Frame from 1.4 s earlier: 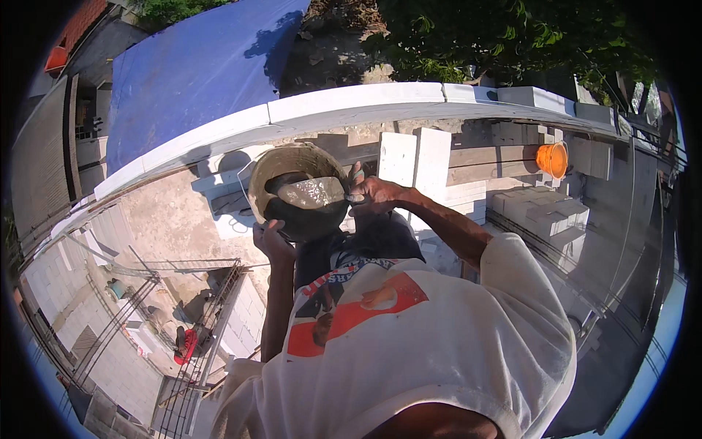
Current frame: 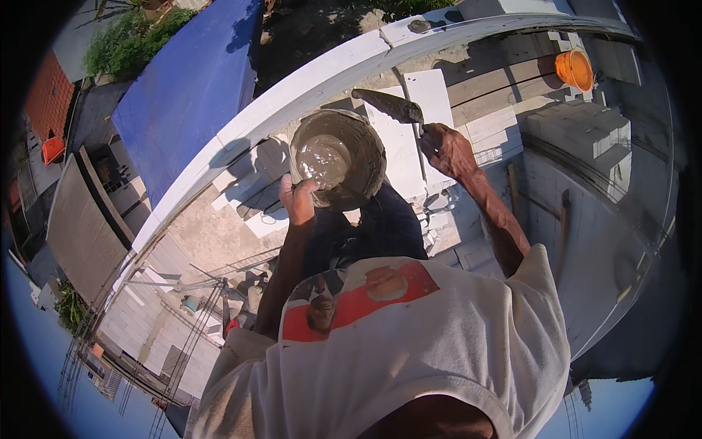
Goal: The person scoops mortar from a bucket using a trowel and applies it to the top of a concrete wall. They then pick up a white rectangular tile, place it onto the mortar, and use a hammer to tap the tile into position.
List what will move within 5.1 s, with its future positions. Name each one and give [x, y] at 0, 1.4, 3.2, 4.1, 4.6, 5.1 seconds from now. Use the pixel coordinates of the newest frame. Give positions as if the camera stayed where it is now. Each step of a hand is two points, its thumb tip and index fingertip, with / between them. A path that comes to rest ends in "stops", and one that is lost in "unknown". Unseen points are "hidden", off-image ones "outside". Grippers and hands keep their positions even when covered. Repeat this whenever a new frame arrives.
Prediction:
mortar-stained bucket: [338, 159] [343, 158] [318, 182] [328, 169] [346, 157] [335, 154]
wooden-handled trowel: [395, 108] [339, 175] [411, 46] [449, 65] [399, 132] [343, 178]
left hand: [311, 183]/[307, 175] [305, 167]/[297, 159] [293, 201]/[289, 200] [301, 191]/[297, 184] [315, 166]/[306, 162] [309, 161]/[296, 159]
right hand: [423, 145]/[426, 131] [350, 208]/[359, 193] [424, 72]/[431, 69] [449, 80]/[441, 91] [398, 170]/[406, 161] [356, 196]/[361, 181]

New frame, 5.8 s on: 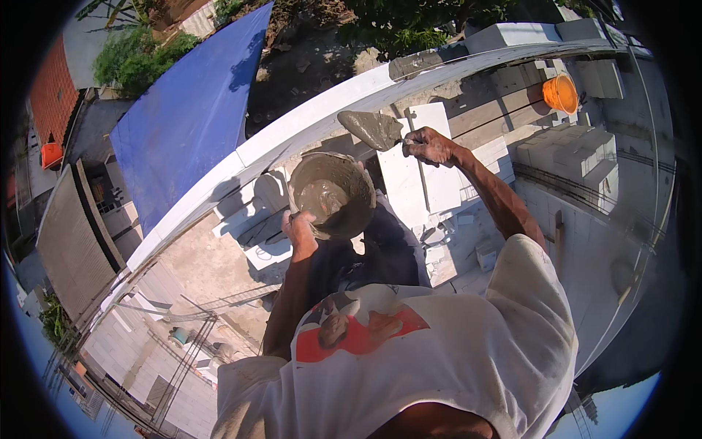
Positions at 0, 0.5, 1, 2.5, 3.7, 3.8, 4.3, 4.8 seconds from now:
mortar-stained bucket: [331, 195] [332, 212] [330, 193] [331, 180] [312, 202] [310, 198] [350, 177] [400, 179]
wooden-handled trowel: [376, 132] [395, 82] [395, 99] [342, 186] [372, 102] [371, 101] [376, 185] [396, 180]
left hand: [306, 215]/[298, 209] [312, 234]/[306, 233] [306, 216]/[303, 211] [302, 196]/[298, 181] [294, 219]/[294, 211] [282, 211]/[281, 206] [316, 178]/[315, 164] [366, 170]/[360, 158]
right hand: [406, 149]/[408, 152] [419, 105]/[419, 99] [397, 122]/[408, 120] [364, 209]/[365, 196] [371, 120]/[379, 126] [365, 119]/[371, 124] [389, 224]/[395, 218] [402, 218]/[408, 209]

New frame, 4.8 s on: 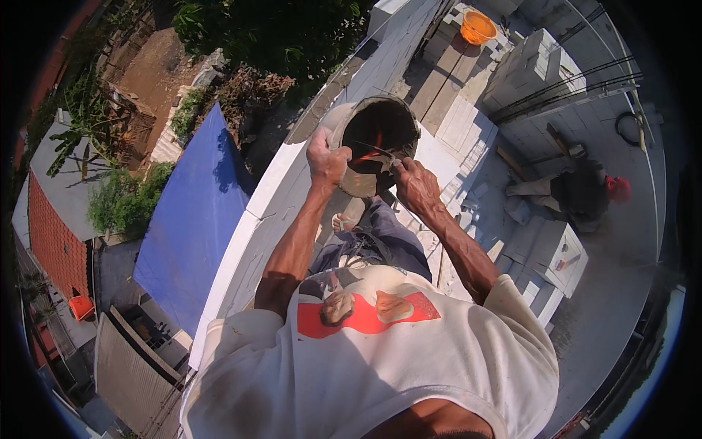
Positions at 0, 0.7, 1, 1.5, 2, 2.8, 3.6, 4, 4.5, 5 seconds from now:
mortar-stained bucket: [373, 143] [347, 174] [321, 194] [315, 235] [321, 208] [386, 132] [361, 172] [361, 203] [366, 178] [369, 175]
wooden-handled trowel: [375, 151] [354, 200] [334, 190] [298, 140] [328, 170] [380, 160] [398, 65] [390, 41] [399, 15] [412, 64]
left hand: [345, 150]/[336, 145] [338, 177]/[328, 179] [315, 213]/[310, 211] [315, 259]/[310, 261] [318, 230]/[310, 223] [355, 151]/[347, 146] [342, 204]/[333, 201] [348, 235]/[339, 237] [353, 217]/[347, 216] [350, 212]/[343, 211]
right hand: [398, 178]/[399, 169] [383, 210]/[379, 196] [373, 195]/[377, 190] [334, 138]/[329, 132] [377, 188]/[377, 177] [390, 188]/[393, 177] [417, 98]/[422, 90] [401, 54]/[407, 54] [415, 28]/[421, 33] [423, 39]/[426, 43]

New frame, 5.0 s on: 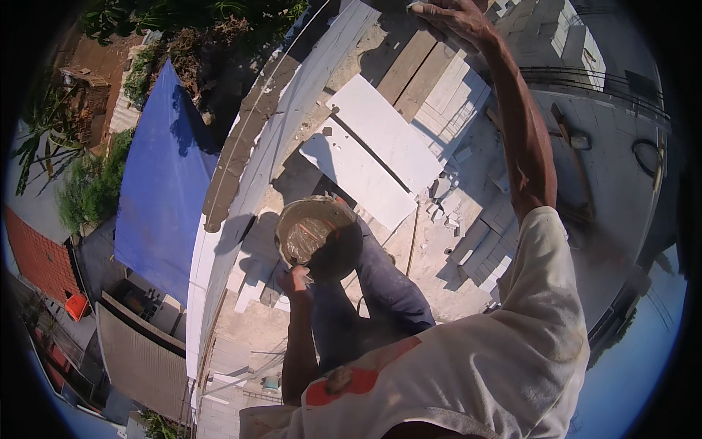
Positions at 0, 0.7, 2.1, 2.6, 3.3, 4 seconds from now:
mortar-stained bucket: [319, 238] [394, 129] [386, 131] stops
wooden-handled trowel: [389, 78] [397, 130] [396, 136] stops
white rectangular block: [358, 176] [358, 176] [359, 175] [357, 176] [304, 351] [191, 151]
left hand: [302, 269]/[294, 264] [371, 134]/[371, 126] [315, 142]/[297, 150] [326, 173]/[338, 159] [268, 373]/[233, 347] [185, 264]/[143, 246]
right hand: [419, 22]/[422, 27] [418, 150]/[417, 135] [416, 207]/[417, 217] [392, 207]/[393, 195] [418, 279]/[365, 274] [272, 61]/[180, 62]

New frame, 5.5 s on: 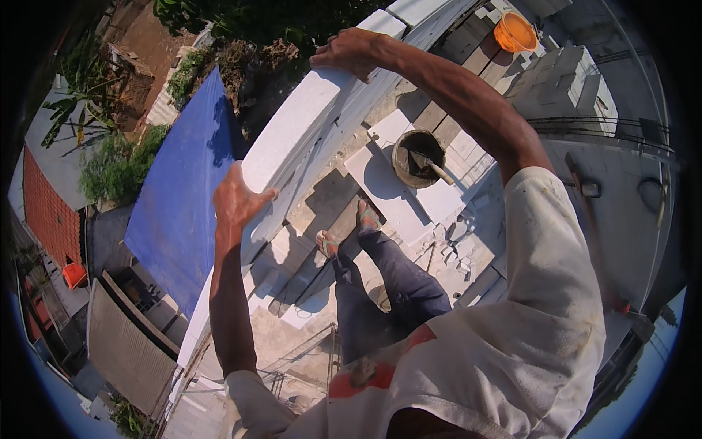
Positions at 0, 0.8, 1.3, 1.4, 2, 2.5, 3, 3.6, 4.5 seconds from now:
white rectangular block: [310, 110] [303, 127] [321, 102] [320, 100] [321, 99] [321, 100] [320, 100] [320, 109] [341, 80]
claw hammer: hidden hidden hidden hidden hidden hidden hidden outside [517, 123]
left hand: [273, 191]/[246, 171] [280, 190]/[248, 163] [283, 184]/[244, 154] [276, 180]/[244, 154] [264, 172]/[246, 146] [266, 173]/[249, 149] [263, 184]/[251, 161] [257, 200]/[245, 176] [291, 142]/[274, 130]
right hand: [365, 77]/[319, 64] [358, 71]/[331, 60] [386, 125]/[367, 86] [416, 182]/[417, 147] [438, 310]/[442, 303] [426, 313]/[424, 311] [471, 200]/[474, 198] outside [560, 105]/[532, 88]

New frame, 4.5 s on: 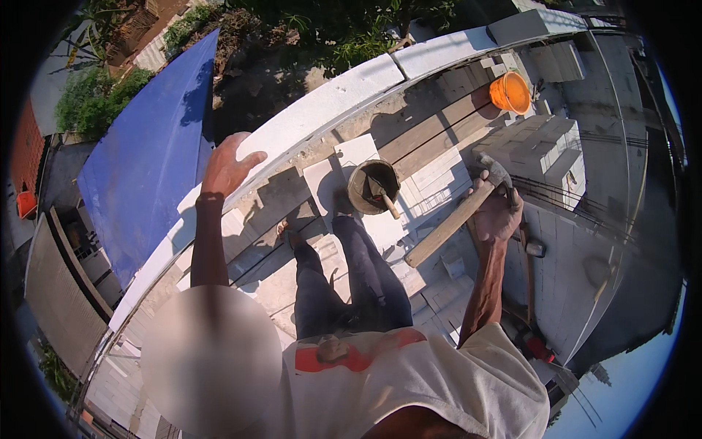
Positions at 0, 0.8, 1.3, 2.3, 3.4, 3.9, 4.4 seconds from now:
white rectangular block: [324, 108] [328, 108] [242, 169] [268, 132] [254, 151] [310, 117] [324, 108]
claw hammer: [466, 206] [414, 151] [300, 133] [156, 254] [131, 253] [397, 88] [416, 86]
left hand: [260, 156]/[247, 138] [276, 151]/[263, 122] [288, 145]/[275, 125] [291, 100]/[295, 96] [295, 125]/[289, 111] [284, 144]/[297, 111] [277, 149]/[300, 113]
right hand: [519, 192]/[498, 169] [410, 157]/[416, 162] [350, 115]/[365, 114] [166, 223]/[162, 229] [151, 224]/[131, 228] [424, 108]/[444, 74] [428, 117]/[441, 86]

